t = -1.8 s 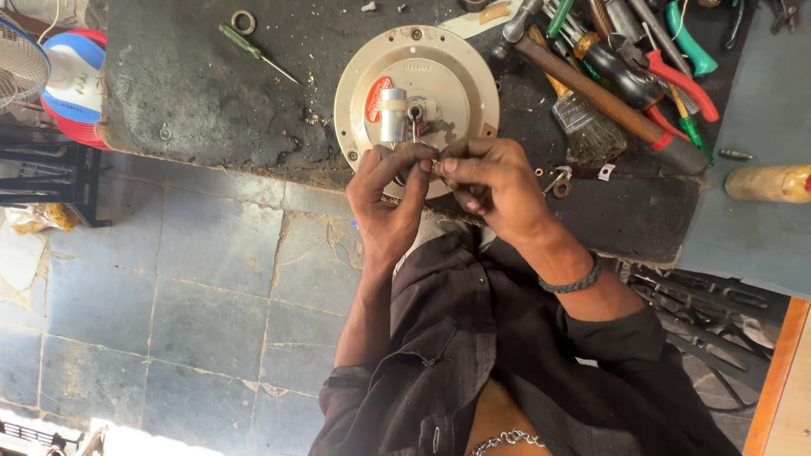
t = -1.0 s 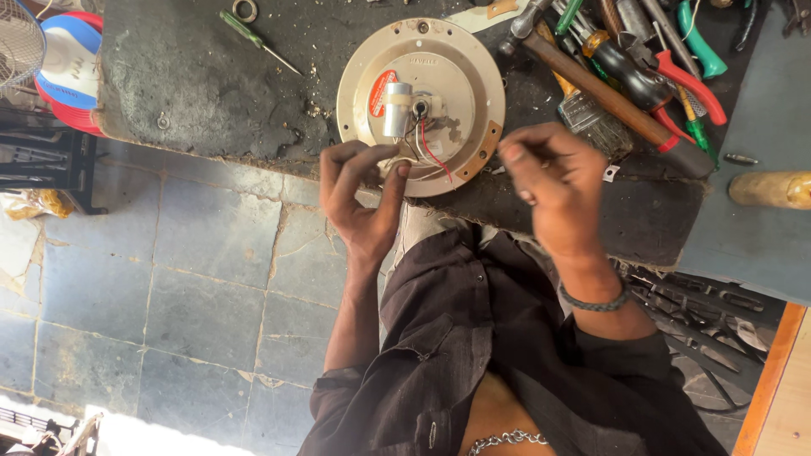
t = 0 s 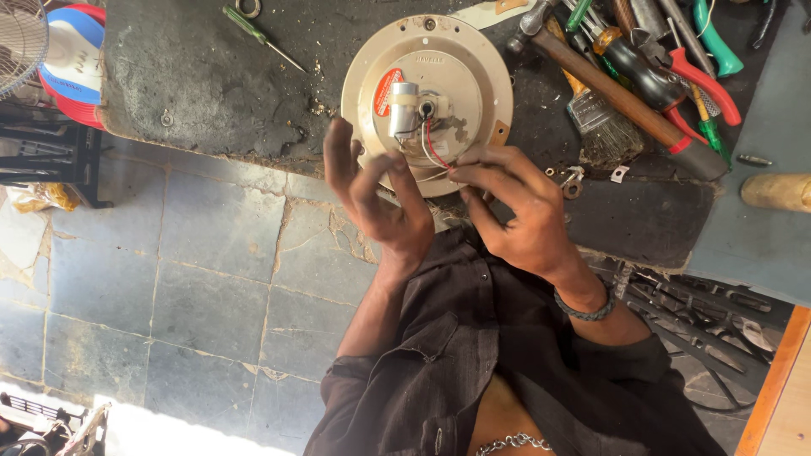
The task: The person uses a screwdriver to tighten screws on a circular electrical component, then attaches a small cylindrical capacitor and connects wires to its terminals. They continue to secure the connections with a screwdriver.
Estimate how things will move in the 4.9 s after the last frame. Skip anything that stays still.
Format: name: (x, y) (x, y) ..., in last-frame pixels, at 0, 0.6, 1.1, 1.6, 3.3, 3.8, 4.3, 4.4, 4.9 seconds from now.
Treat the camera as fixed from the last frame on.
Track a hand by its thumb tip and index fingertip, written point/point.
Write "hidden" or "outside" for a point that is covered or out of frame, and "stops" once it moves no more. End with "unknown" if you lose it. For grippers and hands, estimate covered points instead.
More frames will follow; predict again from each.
green-handled screwdriver: (579, 13) (579, 13) (579, 13) (579, 13) hidden hidden hidden (637, 17) (515, 149)
left hand: (396, 159)/(390, 146) (462, 168)/(457, 155) (451, 162)/(445, 151) (454, 162)/(448, 153) (422, 144)/(416, 139) stops
right hand: (465, 192)/(458, 175) (475, 155)/(481, 151) (474, 156)/(476, 141) (480, 156)/(467, 156) unknown

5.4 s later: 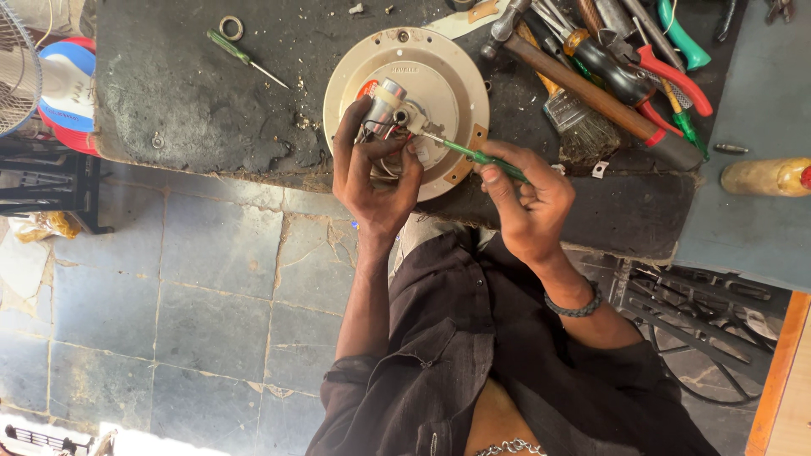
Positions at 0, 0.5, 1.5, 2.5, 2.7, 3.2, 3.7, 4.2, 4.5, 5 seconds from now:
green-handled screwdriver: (479, 157) (463, 156) (465, 163) (469, 160) (465, 161) (469, 164) (466, 163) (456, 157) (442, 150) (454, 165)
right hand: (488, 167)/(490, 142) (481, 164)/(473, 158) (460, 167)/(468, 156) (454, 164)/(475, 153) (447, 167)/(469, 150) (454, 164)/(474, 150) (450, 164)/(470, 137) (461, 157)/(462, 149) (460, 173)/(455, 149) (456, 173)/(448, 142)

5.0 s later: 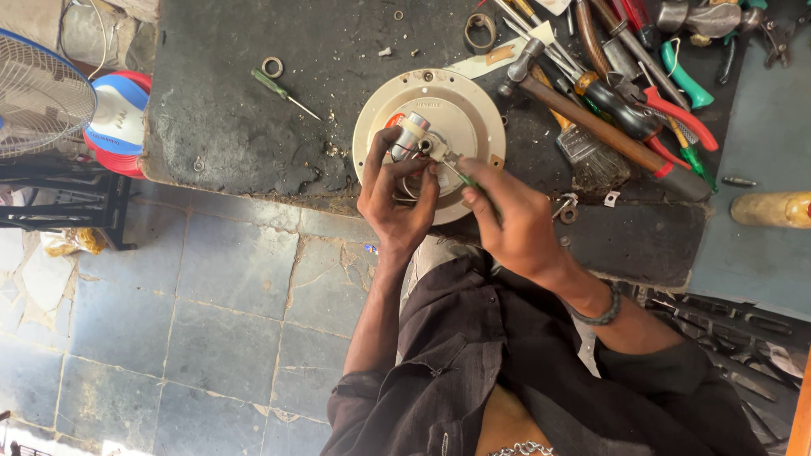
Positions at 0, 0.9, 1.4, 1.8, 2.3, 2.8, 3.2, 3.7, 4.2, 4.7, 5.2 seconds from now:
green-handled screwdriver: (470, 184) (557, 174) (471, 206) (450, 200) (452, 177) (471, 172) (470, 173) (492, 167) (481, 177) (473, 176) (480, 181)
left hand: (429, 165)/(418, 160) (393, 192)/(385, 168) (398, 201)/(400, 192) (411, 201)/(416, 188) (420, 178)/(407, 175) (422, 173)/(408, 161) (422, 171)/(408, 164) (425, 170)/(414, 170) (424, 167)/(415, 157) (426, 168)/(417, 151) (426, 167)/(416, 150)
right hand: (472, 191)/(464, 163) (559, 183)/(550, 169) (441, 206)/(443, 185) (428, 200)/(427, 184) (436, 173)/(443, 163) (456, 169)/(459, 160) (454, 172)/(458, 163) (472, 177)/(474, 149) (478, 180)/(477, 163) (489, 183)/(496, 197) (468, 185)/(486, 177)

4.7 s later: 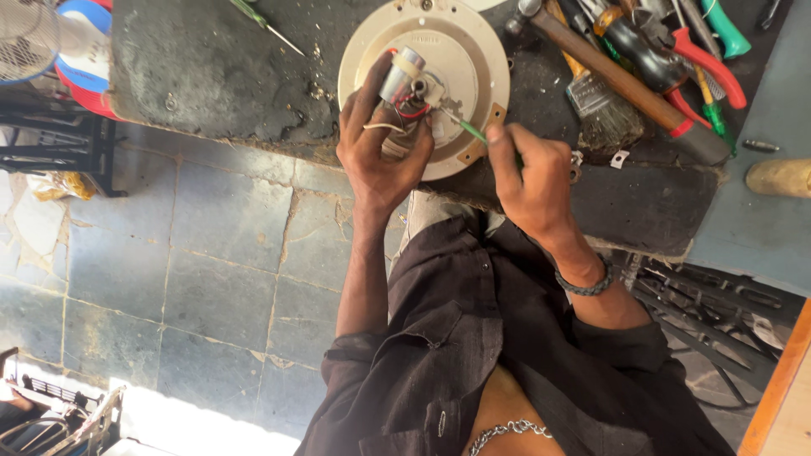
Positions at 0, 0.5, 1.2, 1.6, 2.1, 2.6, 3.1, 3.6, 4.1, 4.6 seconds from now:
green-handled screwdriver: (475, 133) (483, 138) (484, 135) (474, 127) (479, 133) (474, 148) (474, 142) (459, 132) (457, 121) (468, 130)
right hand: (493, 142)/(500, 157) (469, 142)/(490, 134) (466, 144)/(486, 128) (477, 125)/(481, 121) (472, 143)/(476, 133) (467, 151)/(461, 121) (469, 145)/(466, 117) (466, 139)/(451, 121) (469, 139)/(455, 107) (470, 143)/(458, 119)

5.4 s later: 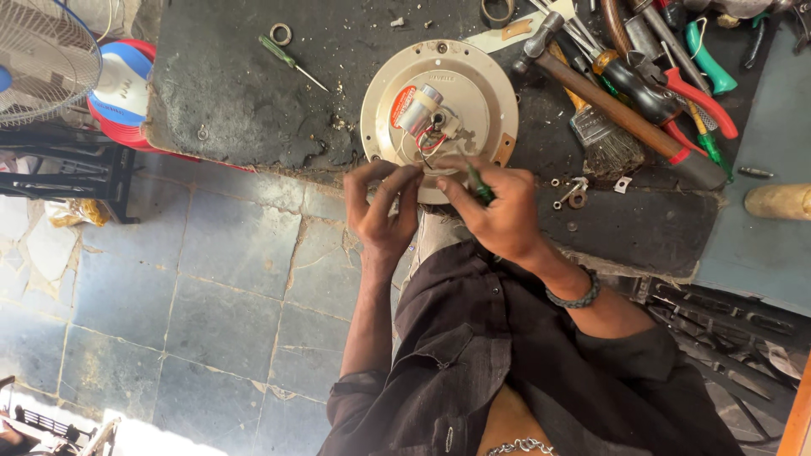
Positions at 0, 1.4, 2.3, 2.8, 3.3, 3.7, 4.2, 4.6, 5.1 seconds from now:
green-handled screwdriver: (479, 185) (481, 165) (537, 139) (519, 132) (507, 141) (506, 144) (500, 152) (501, 167) (492, 166)
left hand: (414, 174)/(410, 166) (433, 155)/(434, 145) (429, 150)/(424, 142) (429, 148)/(426, 140) (427, 148)/(421, 140) (425, 147)/(420, 139) (432, 145)/(428, 136) (437, 143)/(431, 138) (441, 141)/(432, 135)
right hand: (444, 181)/(444, 159) (458, 160)/(448, 145) (506, 145)/(503, 121) (515, 148)/(501, 115) (512, 158)/(491, 132) (513, 161)/(495, 137) (505, 166)/(505, 146) (498, 173)/(498, 154) (486, 170)/(486, 149)

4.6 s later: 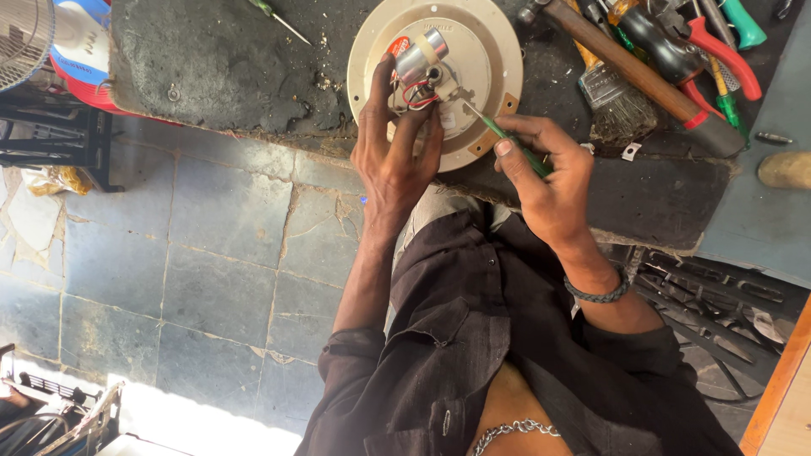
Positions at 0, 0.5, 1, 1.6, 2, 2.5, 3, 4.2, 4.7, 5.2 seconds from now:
green-handled screwdriver: (503, 137) (494, 135) (489, 133) (480, 119) (492, 134) (491, 133) (479, 121) (468, 119) (460, 111) (486, 127)
right hand: (500, 144)/(500, 122) (487, 140)/(487, 116) (483, 138)/(492, 115) (484, 123)/(493, 121) (473, 138)/(494, 126) (476, 141)/(494, 128) (487, 123)/(487, 127) (483, 132)/(472, 104) (481, 136)/(464, 103) (476, 135)/(472, 107)

